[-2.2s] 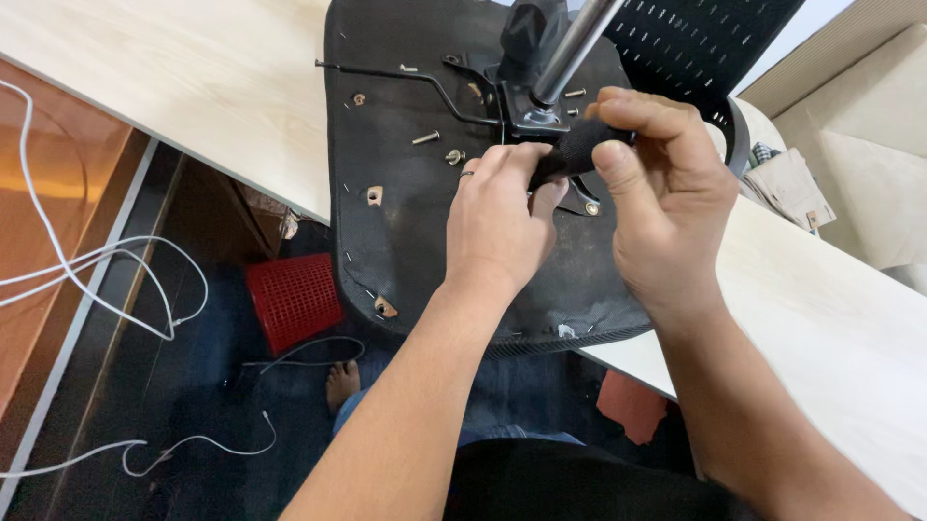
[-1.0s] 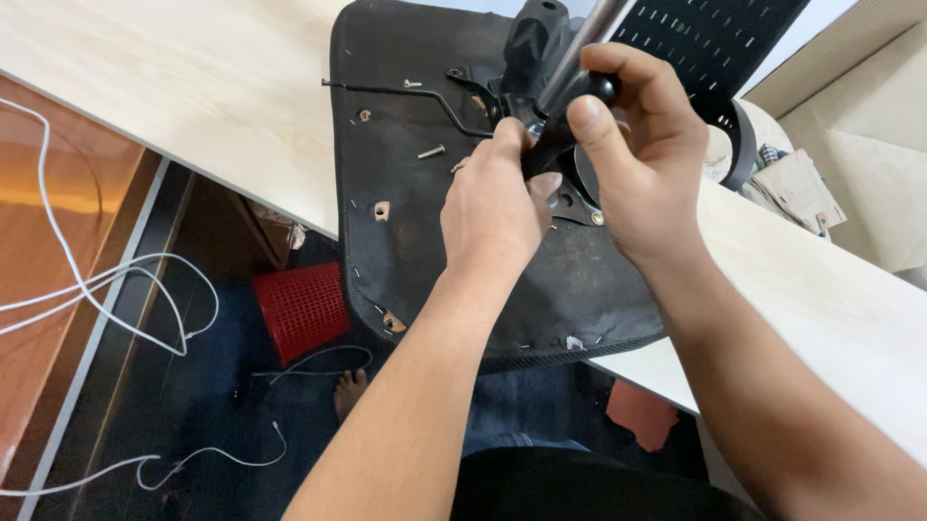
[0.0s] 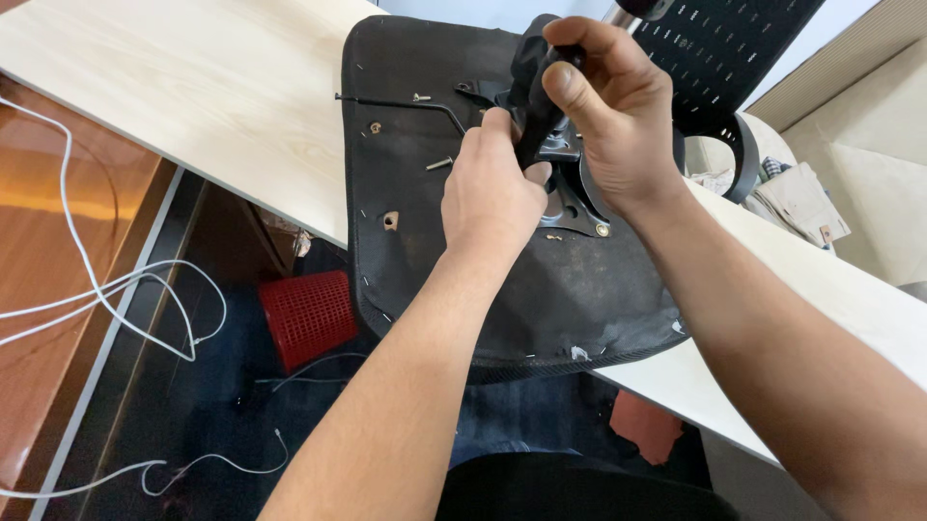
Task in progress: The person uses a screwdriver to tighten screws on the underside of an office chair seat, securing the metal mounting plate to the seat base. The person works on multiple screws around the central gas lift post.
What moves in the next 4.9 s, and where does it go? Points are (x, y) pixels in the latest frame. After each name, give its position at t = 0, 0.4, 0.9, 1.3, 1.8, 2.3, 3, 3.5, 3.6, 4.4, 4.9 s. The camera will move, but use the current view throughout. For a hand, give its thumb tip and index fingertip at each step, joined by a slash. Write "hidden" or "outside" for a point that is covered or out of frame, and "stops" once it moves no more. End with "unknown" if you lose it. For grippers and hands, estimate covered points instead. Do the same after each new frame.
black-handled screwdriver: (526, 149) (530, 137) (534, 137) (528, 141) (531, 143) (532, 144) (533, 138) (551, 130) (548, 128) (555, 131) (563, 129)
left hand: (540, 173)/(513, 146) (545, 158)/(516, 128) (545, 166)/(520, 142) (548, 164)/(517, 127) (549, 175)/(514, 136) (551, 171)/(516, 133) (546, 155)/(527, 124) (563, 141)/(551, 113) (567, 147)/(546, 122) (578, 142)/(557, 108) (572, 148)/(550, 117)
right hand: (553, 80)/(550, 38) (562, 71)/(552, 24) (571, 71)/(561, 21) (553, 69)/(544, 30) (556, 71)/(555, 49) (562, 74)/(558, 34) (558, 66)/(550, 35) (577, 58)/(572, 21) (591, 62)/(582, 20) (596, 60)/(594, 24) (602, 61)/(597, 25)

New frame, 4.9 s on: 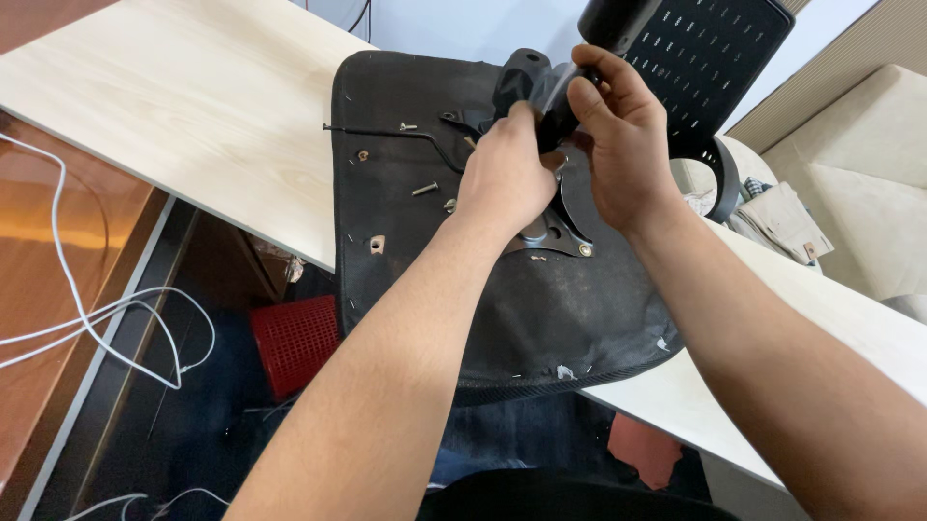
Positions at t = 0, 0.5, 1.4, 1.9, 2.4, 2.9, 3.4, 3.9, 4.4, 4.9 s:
left hand: (554, 161)/(532, 132) (558, 166)/(531, 136) (561, 175)/(535, 147) (562, 174)/(531, 143) (554, 182)/(524, 148) (558, 173)/(531, 146) (562, 174)/(525, 144) (558, 171)/(525, 147) (559, 168)/(522, 137) (561, 156)/(524, 137)

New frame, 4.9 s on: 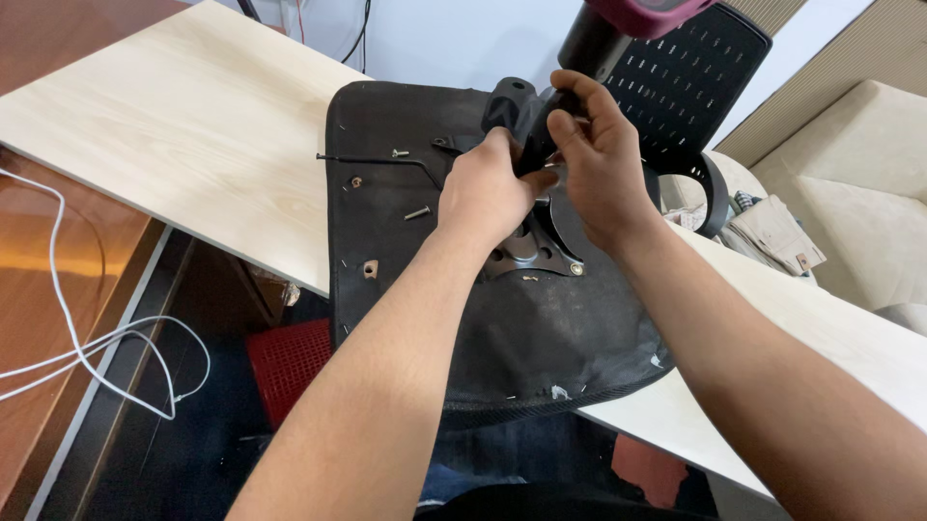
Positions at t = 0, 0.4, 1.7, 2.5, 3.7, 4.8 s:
left hand: (551, 182)/(515, 164) (548, 189)/(516, 160) (543, 182)/(529, 157) (548, 201)/(519, 174) (543, 174)/(531, 155) (534, 177)/(521, 160)

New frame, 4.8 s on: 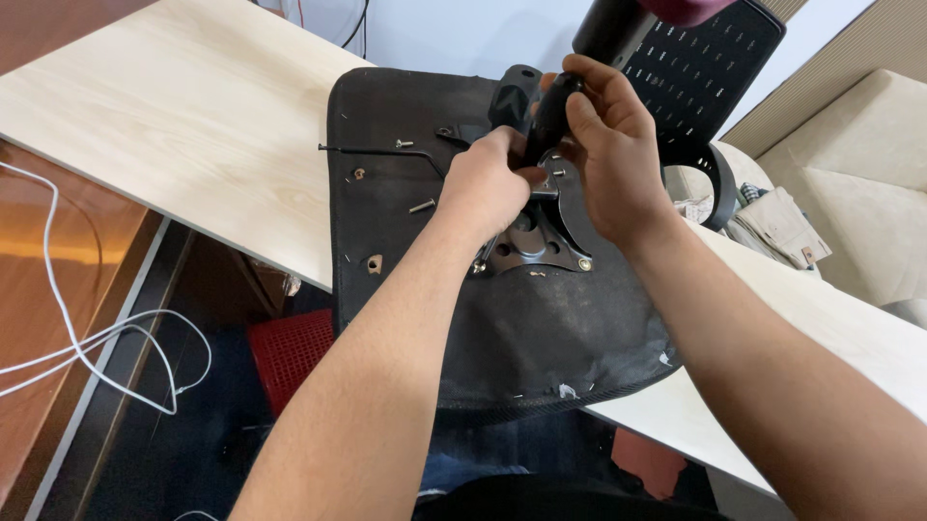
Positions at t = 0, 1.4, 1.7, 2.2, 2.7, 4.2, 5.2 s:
left hand: (542, 171)/(528, 152) (545, 167)/(531, 152) (553, 185)/(526, 159) (553, 189)/(520, 163) (549, 189)/(518, 162) (555, 178)/(530, 154) (554, 178)/(526, 148)
right hand: (579, 99)/(568, 65) (560, 95)/(556, 57) (552, 97)/(553, 62) (544, 104)/(553, 61) (549, 104)/(561, 60) (555, 98)/(556, 66) (554, 106)/(558, 66)

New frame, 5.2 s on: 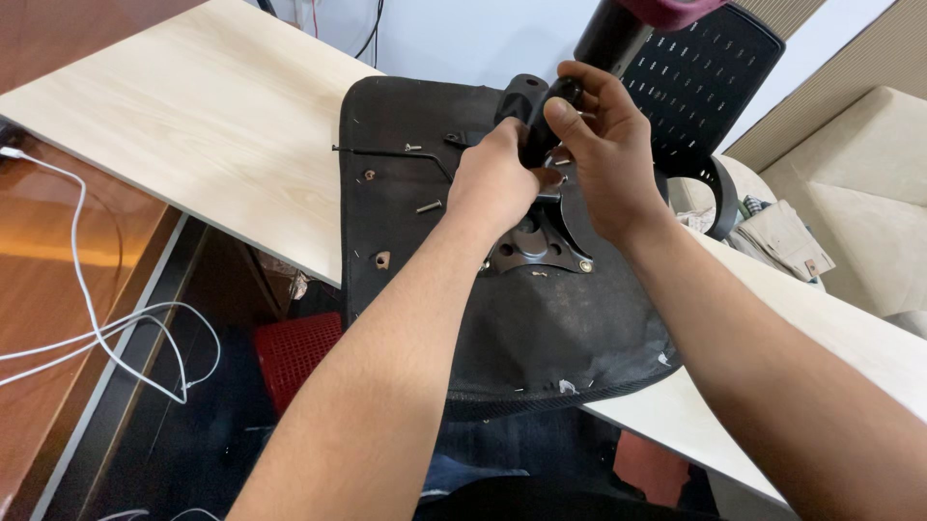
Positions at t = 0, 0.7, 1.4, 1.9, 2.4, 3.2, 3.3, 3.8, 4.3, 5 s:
left hand: (554, 177)/(528, 149) (557, 168)/(534, 146) (553, 189)/(542, 184) (539, 186)/(527, 158) (543, 178)/(531, 165) (544, 194)/(514, 171) (546, 192)/(517, 171) (546, 187)/(523, 166) (551, 193)/(523, 168) (544, 184)/(529, 165)
right hand: (554, 107)/(559, 70) (548, 113)/(554, 62) (559, 111)/(552, 68) (574, 96)/(556, 61) (561, 100)/(552, 57) (560, 100)/(554, 69) (561, 96)/(554, 67) (557, 103)/(555, 64) (559, 104)/(555, 65) (565, 102)/(560, 65)

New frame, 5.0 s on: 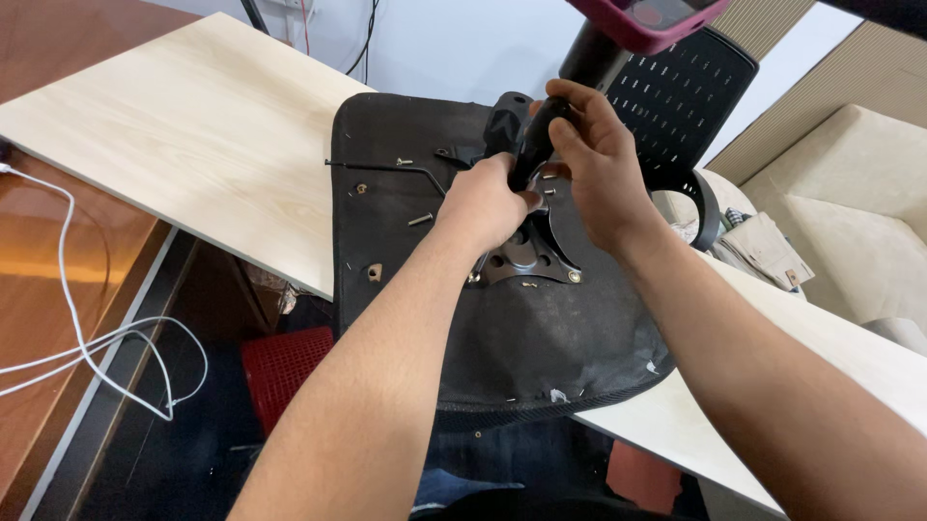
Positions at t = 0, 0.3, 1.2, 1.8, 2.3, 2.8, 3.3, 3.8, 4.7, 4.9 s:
black-handled screwdriver: (520, 177) (523, 176) (526, 175) (519, 182) (518, 180) (516, 182) (523, 183) (507, 189) (537, 205) (537, 205)
left hand: (537, 197)/(522, 180) (541, 192)/(524, 181) (539, 192)/(520, 175) (541, 201)/(525, 176) (541, 199)/(526, 169) (536, 197)/(522, 177) (549, 198)/(529, 171) (524, 203)/(517, 181) (461, 234)/(475, 217) (464, 242)/(470, 221)
right hand: (556, 120)/(551, 86) (549, 122)/(549, 90) (549, 123)/(547, 86) (553, 124)/(545, 89) (561, 118)/(552, 82) (563, 114)/(548, 84) (565, 111)/(556, 84) (531, 148)/(526, 115) (576, 162)/(585, 147) (583, 160)/(584, 148)

